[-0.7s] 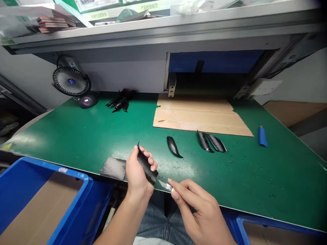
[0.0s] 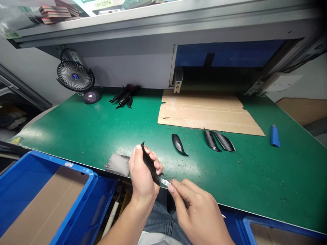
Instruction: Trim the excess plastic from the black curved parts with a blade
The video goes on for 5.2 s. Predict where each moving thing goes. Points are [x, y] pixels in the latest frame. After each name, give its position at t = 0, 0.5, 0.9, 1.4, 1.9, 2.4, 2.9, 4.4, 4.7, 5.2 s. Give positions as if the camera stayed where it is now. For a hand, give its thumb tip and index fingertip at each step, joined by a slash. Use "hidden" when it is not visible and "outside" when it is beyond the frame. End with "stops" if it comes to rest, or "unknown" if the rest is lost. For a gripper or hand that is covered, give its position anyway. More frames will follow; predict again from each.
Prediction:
black curved plastic part: [150, 164] [153, 165] [155, 154] [157, 148] [153, 149] stops
black curved plastic part: [179, 144] [179, 144] [179, 144] [168, 151] [155, 159] [155, 163] [154, 163] [161, 152] stops
trimming knife: [166, 183] [192, 187] [187, 169] [208, 156] [170, 184] [169, 185] [175, 182] [272, 201] outside outside
left hand: [142, 145]/[147, 153] [146, 146]/[149, 149] [149, 135]/[152, 138] [185, 145]/[190, 152] [144, 136]/[151, 143] [143, 138]/[153, 150] [143, 139]/[150, 148] [172, 173]/[174, 171] [199, 237]/[204, 232] [193, 226]/[197, 227]
right hand: [173, 187]/[171, 193] [172, 182]/[176, 174] [186, 166]/[179, 165] [192, 151]/[188, 149] [177, 193]/[169, 179] [175, 187]/[171, 196] [181, 192]/[178, 182] [238, 181]/[237, 179] [251, 228]/[249, 222] outside

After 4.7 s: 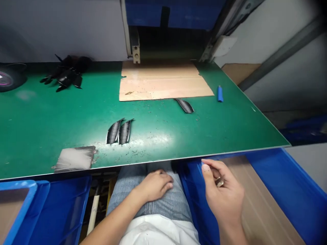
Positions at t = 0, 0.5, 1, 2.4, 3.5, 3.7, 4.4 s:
black curved plastic part: [185, 105] [185, 105] [190, 105] [120, 174] [111, 153] [117, 153] [114, 145]
trimming knife: [219, 180] [258, 187] [199, 108] [144, 176] [179, 179] [179, 169] [177, 138]
left hand: [173, 189]/[177, 183] [166, 184]/[170, 183] [170, 189]/[175, 187] [57, 157]/[93, 178] [78, 135]/[88, 153] [79, 130]/[84, 143] [84, 127]/[88, 122]
right hand: [206, 166]/[205, 162] [241, 180]/[234, 175] [191, 109]/[196, 106] [145, 177]/[136, 160] [161, 166]/[162, 182] unknown

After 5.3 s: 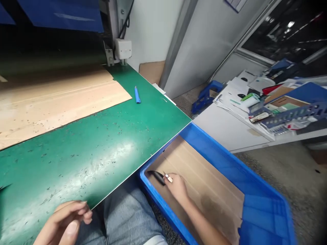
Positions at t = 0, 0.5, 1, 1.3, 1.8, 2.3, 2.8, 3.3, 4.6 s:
trimming knife: [169, 178] [134, 169] [75, 153] outside stops

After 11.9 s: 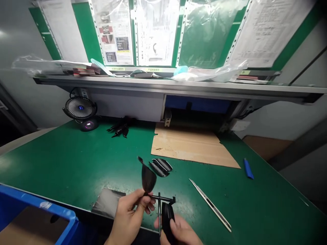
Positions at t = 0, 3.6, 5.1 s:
trimming knife: [211, 205] [211, 205] [150, 233]
black curved plastic part: [148, 177] [138, 211] [132, 208]
left hand: [150, 193]/[152, 194] [149, 221]/[146, 199] [123, 182]/[129, 190]
right hand: [168, 215]/[153, 220] [168, 214]/[167, 200] [158, 243]/[151, 232]

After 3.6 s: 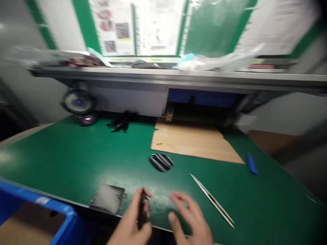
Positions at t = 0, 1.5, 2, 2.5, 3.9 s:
trimming knife: [213, 201] [155, 233] [186, 240] [202, 240] [204, 221]
black curved plastic part: [143, 208] [137, 205] [146, 202] [141, 195] [145, 181]
left hand: [155, 219]/[151, 195] [127, 177]/[133, 186] [135, 178]/[142, 181] [137, 175]/[141, 176] [148, 169]/[149, 171]
right hand: [175, 212]/[173, 198] [165, 244]/[157, 231] [160, 229]/[165, 220] [176, 234]/[175, 244] [189, 213]/[187, 213]

